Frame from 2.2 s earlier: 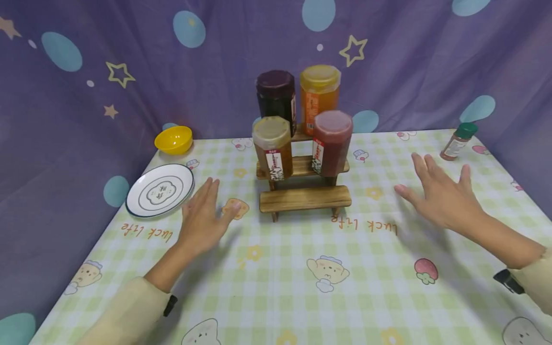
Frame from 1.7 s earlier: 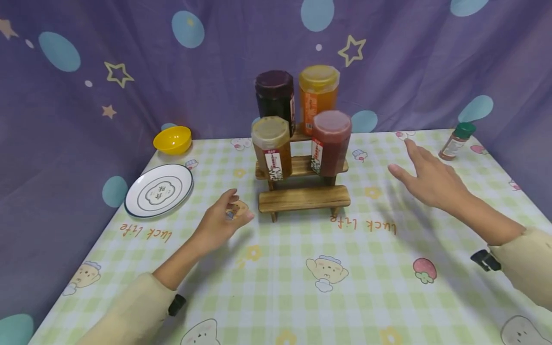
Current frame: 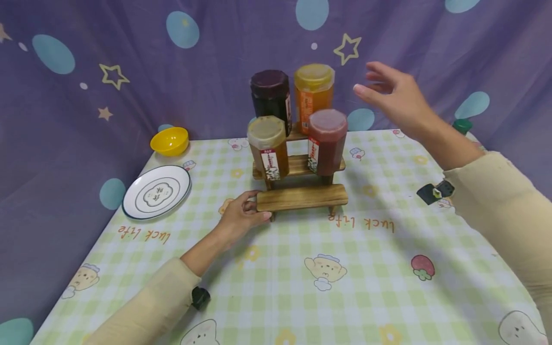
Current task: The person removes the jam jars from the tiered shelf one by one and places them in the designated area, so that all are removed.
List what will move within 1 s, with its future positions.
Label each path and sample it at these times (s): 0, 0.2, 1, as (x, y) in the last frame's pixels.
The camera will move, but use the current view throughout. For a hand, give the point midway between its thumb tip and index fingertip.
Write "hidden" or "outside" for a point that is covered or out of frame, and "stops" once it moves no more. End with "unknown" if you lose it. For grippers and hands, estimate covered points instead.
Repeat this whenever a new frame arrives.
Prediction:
right hand: (354, 75) (341, 73) unknown

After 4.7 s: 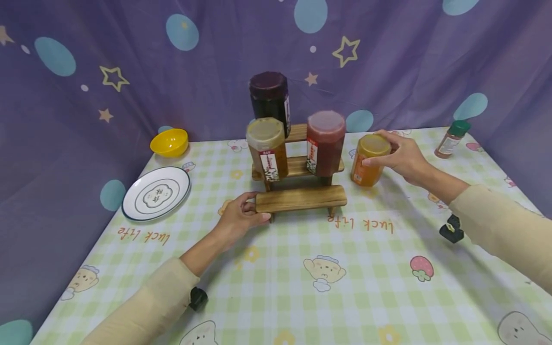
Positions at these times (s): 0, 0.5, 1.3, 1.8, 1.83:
right hand: (360, 149) (370, 134) (350, 90) (317, 86) (317, 86)

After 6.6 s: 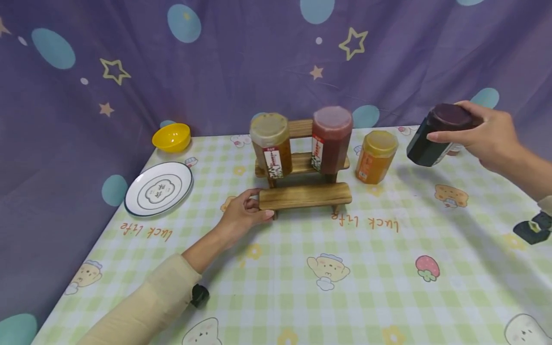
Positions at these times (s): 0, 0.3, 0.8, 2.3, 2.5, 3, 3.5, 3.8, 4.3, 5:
dark purple jam jar: (436, 134) (430, 148) (419, 158) (430, 146) stops
red jam jar: (331, 140) (331, 140) (331, 140) (331, 140) (331, 140) (331, 140) (331, 140) (331, 140) (332, 141) (382, 142)
right hand: (431, 122) (425, 135) (417, 143) (385, 113) (370, 114) (336, 115) (317, 126) (316, 126) (318, 126) (370, 125)

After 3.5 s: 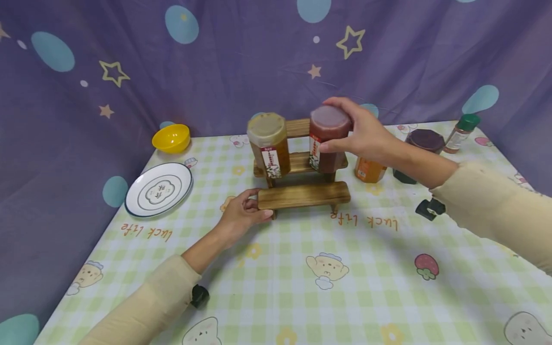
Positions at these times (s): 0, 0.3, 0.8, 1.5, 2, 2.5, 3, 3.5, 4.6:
red jam jar: (329, 139) (329, 139) (329, 140) (379, 141) (401, 154) (402, 170) (394, 182) (388, 188) (389, 190)
right hand: (315, 125) (314, 126) (315, 125) (367, 124) (390, 141) (392, 157) (384, 169) (378, 176) (379, 179)

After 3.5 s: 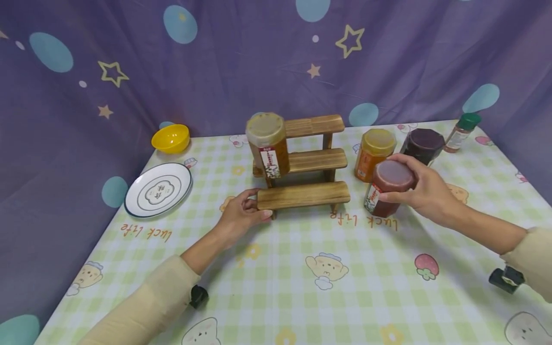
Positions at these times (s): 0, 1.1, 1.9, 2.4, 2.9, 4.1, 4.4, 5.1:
amber jam jar with a pale lid: (267, 145) (267, 145) (267, 145) (267, 145) (267, 145) (281, 143) (312, 138) (409, 120)
right hand: (378, 176) (379, 179) (344, 145) (299, 134) (259, 127) (259, 133) (292, 129) (396, 108)

